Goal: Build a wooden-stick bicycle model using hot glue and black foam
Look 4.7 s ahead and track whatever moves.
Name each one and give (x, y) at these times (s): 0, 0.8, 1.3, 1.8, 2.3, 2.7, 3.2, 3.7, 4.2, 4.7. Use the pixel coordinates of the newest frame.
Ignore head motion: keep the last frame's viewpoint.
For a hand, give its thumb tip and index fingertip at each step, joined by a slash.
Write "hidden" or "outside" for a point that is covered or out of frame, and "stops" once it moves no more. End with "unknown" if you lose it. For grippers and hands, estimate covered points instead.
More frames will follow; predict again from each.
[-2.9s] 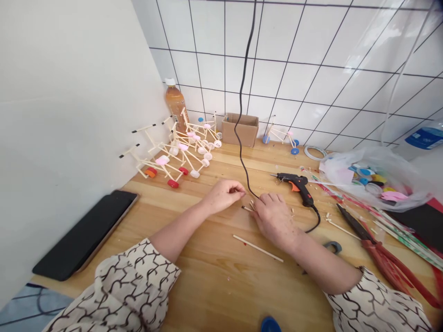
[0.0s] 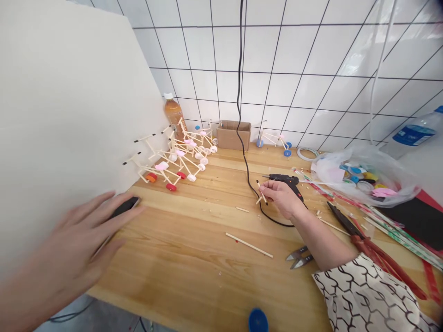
wooden stick with black foam tips: (262, 193) (244, 200) (247, 196) (242, 198) (241, 202) hidden hidden hidden hidden hidden
short wooden stick: (260, 199) (247, 214) (246, 215) hidden hidden hidden (239, 197) (235, 197) (235, 199) (203, 160)
left hand: (122, 238)/(141, 214) (252, 209)/(249, 200) (248, 208)/(249, 200) (243, 197)/(241, 197) (232, 189)/(231, 187) (244, 205)/(244, 202) (233, 193)/(231, 195) (230, 189)/(227, 190) (230, 192)/(229, 192) (198, 164)/(196, 162)
right hand: (258, 188)/(261, 193) (244, 197)/(245, 200) (248, 191)/(250, 192) (238, 202)/(239, 205) (239, 205)/(244, 214) (240, 209)/(239, 214) (250, 206)/(251, 211) (247, 208)/(247, 212) (238, 210)/(238, 198) (242, 211)/(245, 215)

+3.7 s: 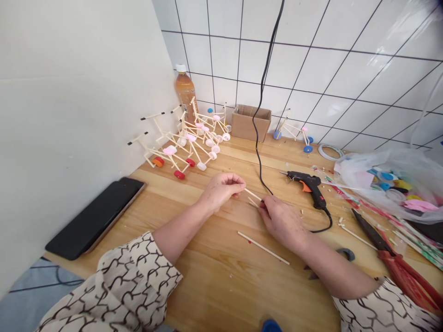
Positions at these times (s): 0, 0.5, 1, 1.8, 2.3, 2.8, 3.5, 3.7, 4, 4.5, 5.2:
short wooden stick: (253, 195) (255, 198) (222, 149) (253, 205) (256, 205) (259, 205) (259, 205) (259, 205) (262, 207) (259, 204) (259, 204)
short wooden stick: (253, 205) (253, 205) (253, 205) (253, 205) (253, 205) (253, 205) (253, 205) (253, 205) (262, 210) (259, 206) (259, 206)
left hand: (248, 186)/(244, 186) (248, 189)/(246, 189) (216, 153)/(213, 150) (242, 218)/(244, 210) (193, 173)/(187, 178) (206, 176)/(213, 173) (245, 191)/(251, 185) (252, 200)/(258, 197) (257, 205)/(258, 208) (253, 203)/(254, 207) (253, 204)/(254, 208)
right hand: (262, 207)/(262, 211) (253, 208)/(253, 195) (257, 210)/(260, 214) (263, 204)/(262, 205) (263, 206)/(265, 209) (268, 200)/(267, 206) (266, 203)/(263, 206) (270, 201)/(266, 204) (272, 202)/(270, 206) (270, 207)/(268, 207) (270, 205)/(271, 211)

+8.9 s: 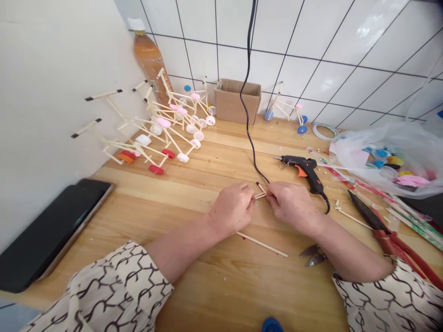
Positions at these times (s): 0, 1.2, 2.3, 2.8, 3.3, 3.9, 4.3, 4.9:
right hand: (273, 195)/(271, 200) (275, 196)/(271, 201) (274, 202)/(267, 196) (301, 192)/(290, 193) (273, 192)/(269, 195) (269, 195)/(265, 198) stops

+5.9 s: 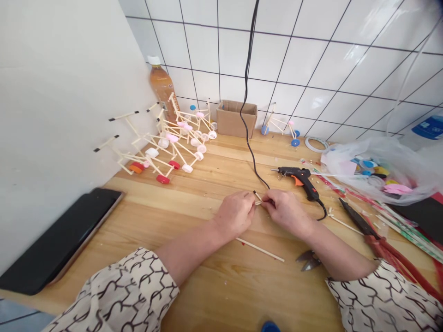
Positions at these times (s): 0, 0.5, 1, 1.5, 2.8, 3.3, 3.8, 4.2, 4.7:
black hot glue gun: (298, 176) (298, 176) (298, 176) (298, 176) (298, 176) (298, 176) (302, 177) (311, 170) (373, 146)
right hand: (266, 202)/(263, 207) (269, 198)/(265, 201) (269, 200)/(264, 202) (269, 200)/(266, 203) (305, 179)/(296, 179) (312, 188)/(317, 187) (303, 188)/(309, 186) (313, 183)/(316, 179) (366, 160)/(359, 173)

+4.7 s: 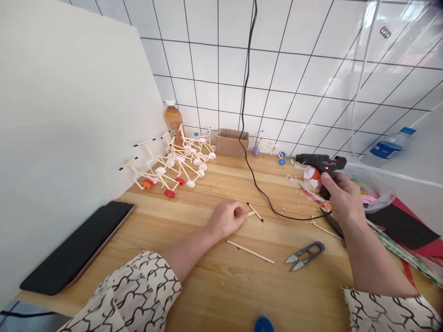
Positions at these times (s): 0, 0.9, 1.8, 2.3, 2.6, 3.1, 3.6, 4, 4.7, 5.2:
black hot glue gun: (321, 164) (278, 201) (276, 204) stops
right hand: (322, 174)/(321, 183) (285, 216)/(283, 215) (283, 219)/(285, 221) (282, 218)/(281, 216) (282, 217)/(281, 218) (281, 217)/(279, 215) (280, 216)/(278, 215) (280, 216)/(278, 215) (279, 214)/(279, 215) (280, 214)/(274, 208)

